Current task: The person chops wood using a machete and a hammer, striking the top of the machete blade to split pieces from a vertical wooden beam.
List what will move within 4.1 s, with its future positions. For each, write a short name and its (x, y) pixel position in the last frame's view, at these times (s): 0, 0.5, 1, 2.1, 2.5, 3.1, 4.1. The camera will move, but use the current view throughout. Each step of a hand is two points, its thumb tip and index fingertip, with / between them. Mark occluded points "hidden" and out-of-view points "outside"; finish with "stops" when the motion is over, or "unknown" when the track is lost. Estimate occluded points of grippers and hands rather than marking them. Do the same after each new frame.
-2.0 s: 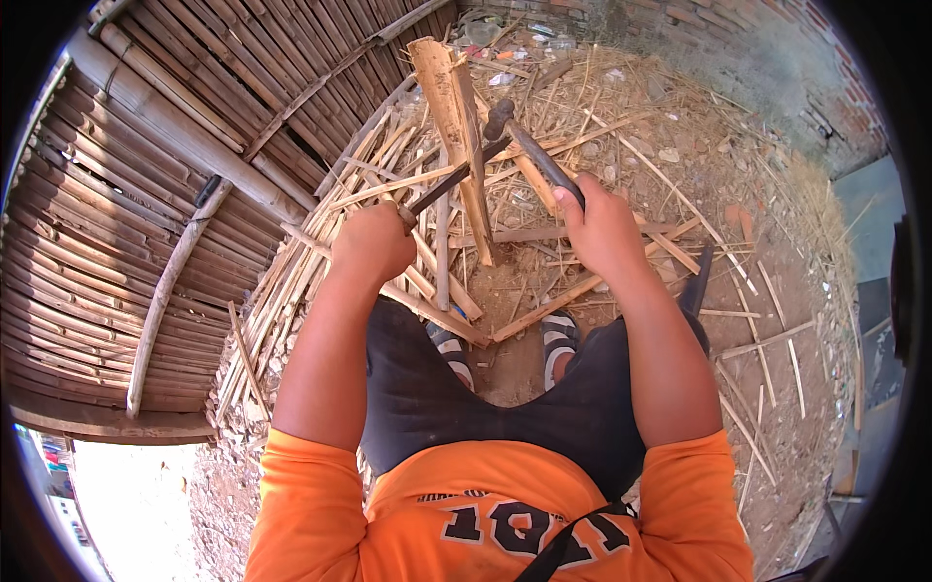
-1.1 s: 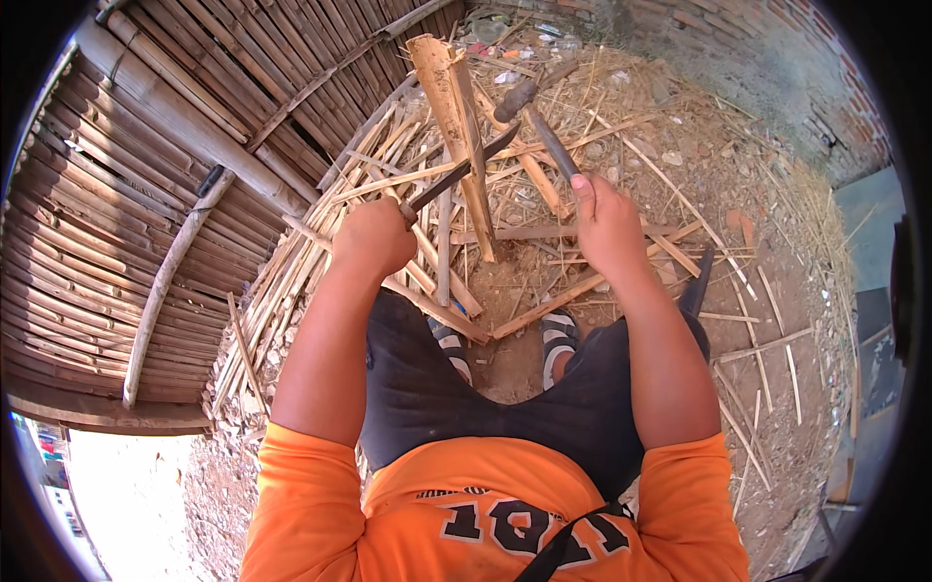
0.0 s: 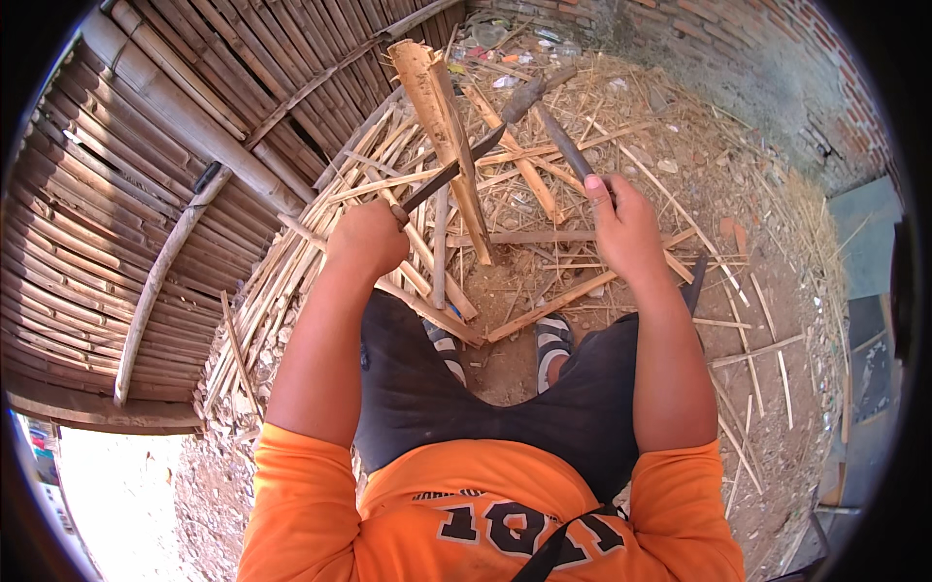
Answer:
machete with wooden handle: (441, 178) (444, 180) (448, 189) (452, 184) (449, 184) (447, 192) (449, 195)
hammer with dark handle: (561, 138) (582, 123) (589, 119) (544, 168) (546, 165) (588, 127) (580, 135)
long split bamboo beam: (447, 134) (450, 136) (459, 140) (461, 138) (458, 140) (457, 146) (467, 143)
left hand: (394, 231)/(384, 227) (393, 235)/(384, 227) (396, 236)/(388, 231) (397, 228)/(396, 226) (397, 228)/(390, 226) (405, 250)/(376, 245) (409, 249)/(384, 242)
right hand: (590, 175)/(597, 197) (587, 169)/(597, 187) (591, 168)/(598, 185) (561, 199)/(576, 210) (565, 198)/(579, 206) (595, 169)/(605, 186) (593, 175)/(607, 192)

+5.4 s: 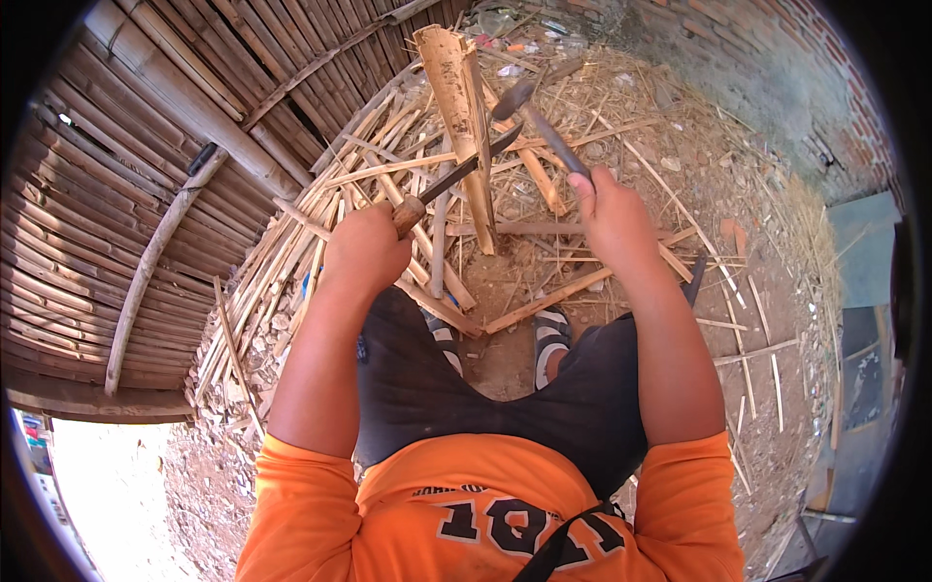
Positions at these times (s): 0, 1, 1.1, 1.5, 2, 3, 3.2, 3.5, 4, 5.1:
machete with wooden handle: (450, 179) (474, 181) (474, 179) (468, 176) (472, 181) (468, 184) (467, 183) (456, 188) (471, 186) (463, 195)
hammer with dark handle: (552, 138) (549, 170) (556, 155) (554, 160) (557, 163) (562, 155) (551, 163) (589, 129) (592, 149) (588, 134)
long split bamboo beam: (466, 125) (499, 126) (496, 124) (486, 122) (487, 124) (480, 123) (478, 122) (463, 124) (489, 129) (487, 121)
left hand: (405, 236)/(386, 231) (424, 233)/(408, 223) (423, 232)/(407, 223) (420, 230)/(402, 221) (423, 236)/(401, 227) (428, 236)/(402, 226) (422, 239)/(401, 231) (417, 240)/(398, 232) (434, 234)/(411, 228) (421, 241)/(401, 237)
right hand: (584, 165)/(597, 190) (568, 195)/(582, 214) (577, 188)/(592, 206) (572, 190)/(588, 212) (577, 194)/(594, 215) (581, 184)/(592, 207) (571, 197)/(583, 212) (589, 177)/(596, 195) (599, 178)/(602, 203) (597, 170)/(607, 182)

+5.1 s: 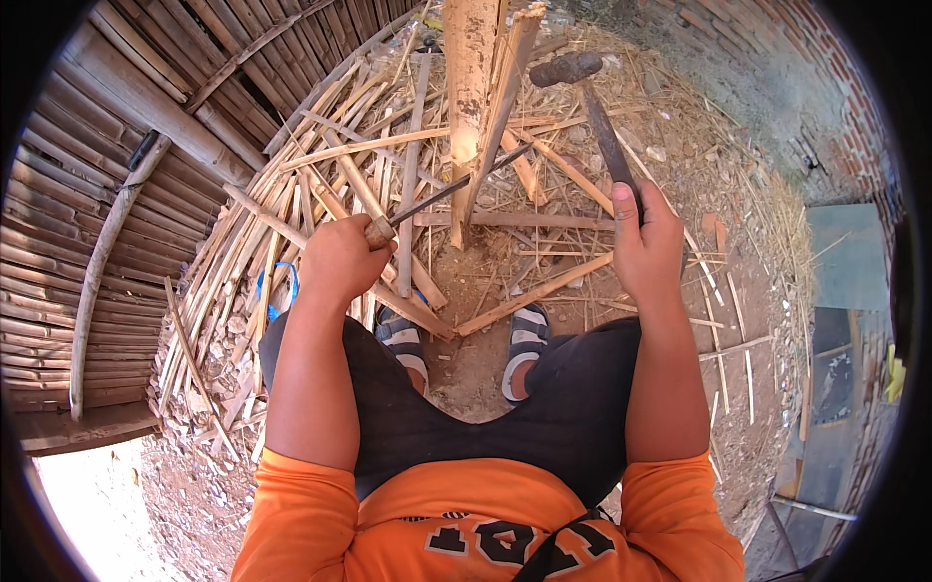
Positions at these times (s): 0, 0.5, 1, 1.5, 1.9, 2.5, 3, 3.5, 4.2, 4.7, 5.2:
hammer with dark handle: (606, 137) (549, 170) (551, 159) (563, 140) (535, 161) (584, 135) (584, 134) (516, 238) (562, 128) (575, 127) (571, 131)
long split bamboo beam: (473, 105) (464, 101) (464, 107) (460, 104) (454, 103) (451, 102) (446, 107) (437, 104) (450, 107) stops
right hand: (615, 184)/(620, 194) (578, 205)/(592, 221) (581, 197)/(589, 217) (586, 188)/(592, 210) (561, 195)/(572, 218) (567, 195)/(593, 201) (557, 200)/(587, 204) (540, 270)/(567, 268) (569, 183)/(579, 203) (569, 182)/(579, 205) (562, 187)/(571, 203)

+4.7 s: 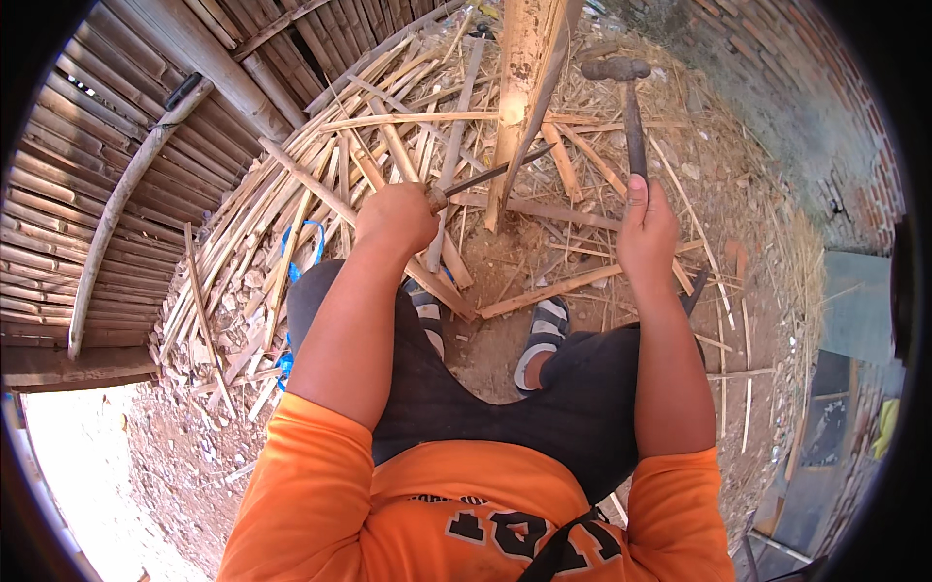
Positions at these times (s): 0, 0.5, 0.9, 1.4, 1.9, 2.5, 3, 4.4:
machete with wooden handle: (484, 176) (483, 178) (488, 181) (485, 184) (481, 192) (489, 192) (483, 193) (473, 206)
hammer with dark handle: (633, 128) (628, 132) (595, 142) (566, 211) (556, 189) (561, 193) (598, 157) (566, 165)
long split bamboo beam: (520, 90) (518, 90) (522, 90) (507, 87) (510, 90) (528, 93) (505, 93) (488, 92)
left hand: (435, 220)/(416, 208) (434, 221)/(414, 210) (438, 227)/(418, 216) (425, 224)/(416, 218) (429, 229)/(417, 222) (434, 231)/(426, 226) (431, 234)/(424, 226) (429, 238)/(419, 235)
right hand: (622, 179)/(625, 203) (614, 183)/(617, 200) (607, 189)/(610, 209) (581, 229)/(596, 247) (574, 206)/(584, 225) (579, 211)/(586, 227) (585, 195)/(587, 214) (566, 191)/(571, 213)

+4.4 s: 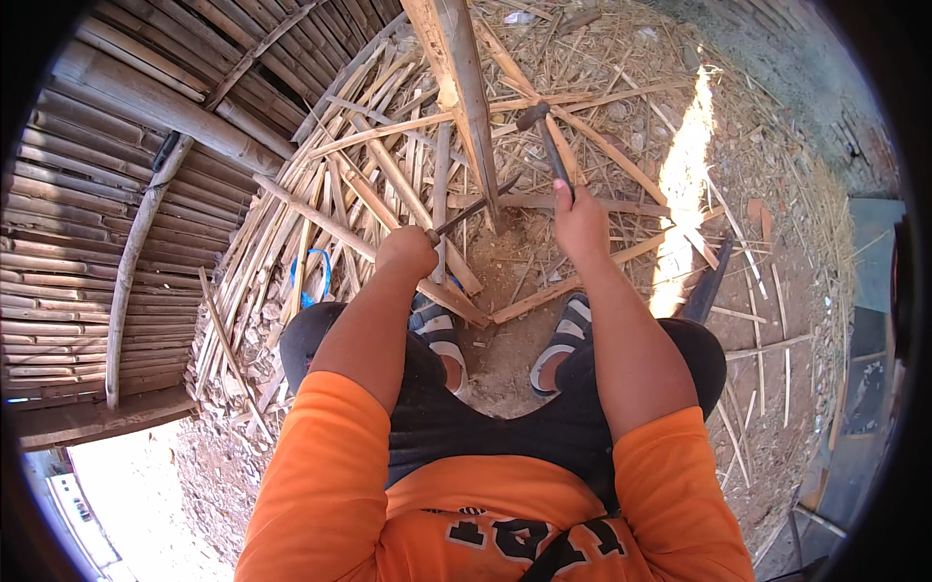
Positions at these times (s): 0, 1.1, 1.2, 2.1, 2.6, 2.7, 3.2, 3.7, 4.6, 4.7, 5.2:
hammer with dark handle: (555, 154) (553, 145) (552, 158) (595, 117) (575, 132) (571, 143) (571, 148) (571, 145) (538, 194) (555, 164) (549, 172)
long split bamboo beam: (463, 90) (445, 100) (444, 100) (470, 111) (478, 113) (480, 114) (485, 115) (472, 118) (470, 117) (467, 120) (441, 118)
right hand: (559, 184)/(570, 205) (551, 182)/(558, 199) (547, 197)/(555, 214) (574, 159)/(575, 180) (567, 166)/(567, 188) (558, 180)/(562, 201) (556, 185)/(561, 202) (555, 184)/(559, 203) (541, 215)/(549, 231) (548, 197)/(554, 213) (544, 199)/(551, 214)

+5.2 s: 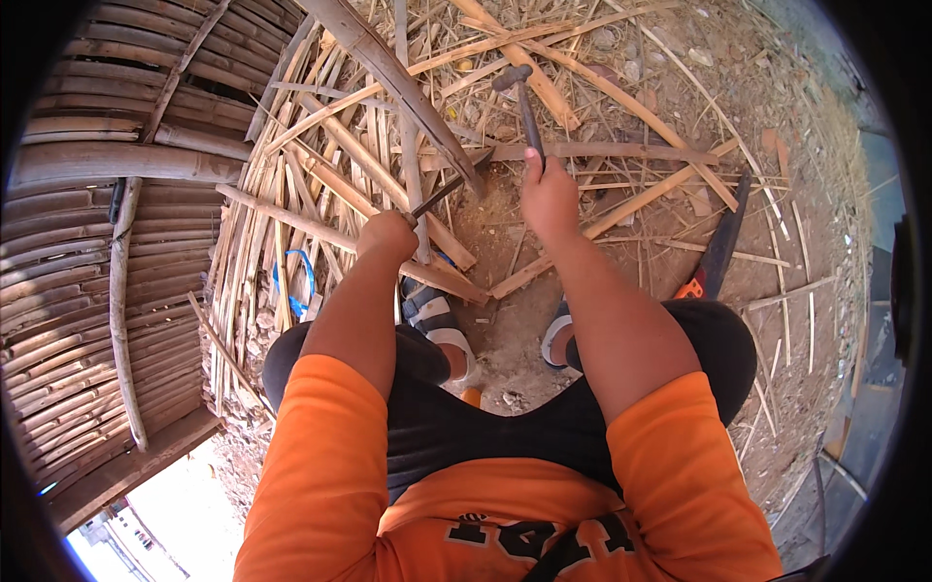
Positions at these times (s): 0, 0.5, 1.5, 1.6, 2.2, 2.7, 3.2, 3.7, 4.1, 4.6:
hammer with dark handle: (529, 121) (509, 149) (503, 180) (503, 154) (522, 169) (560, 104) (495, 159) (518, 149) (515, 187) (507, 132)
long split bamboo beam: (393, 79) (363, 77) (306, 104) (306, 105) (330, 79) (446, 70) (460, 60) (508, 60) (478, 66) (482, 64)
left hand: (405, 234)/(400, 230) (405, 239)/(397, 231) (402, 241)/(395, 237) (400, 241)/(393, 237) (403, 226)/(397, 223) (423, 207)/(419, 202) (429, 211)/(427, 205) (432, 226)/(430, 222) stops
right hand: (526, 156)/(538, 170) (516, 177)/(531, 190) (513, 207)/(529, 218) (510, 181)/(525, 195) (525, 190)/(532, 210) (560, 153)/(567, 185) (518, 194)/(542, 208) (531, 180)/(553, 197) (524, 210)/(543, 222) (505, 187)/(522, 197)

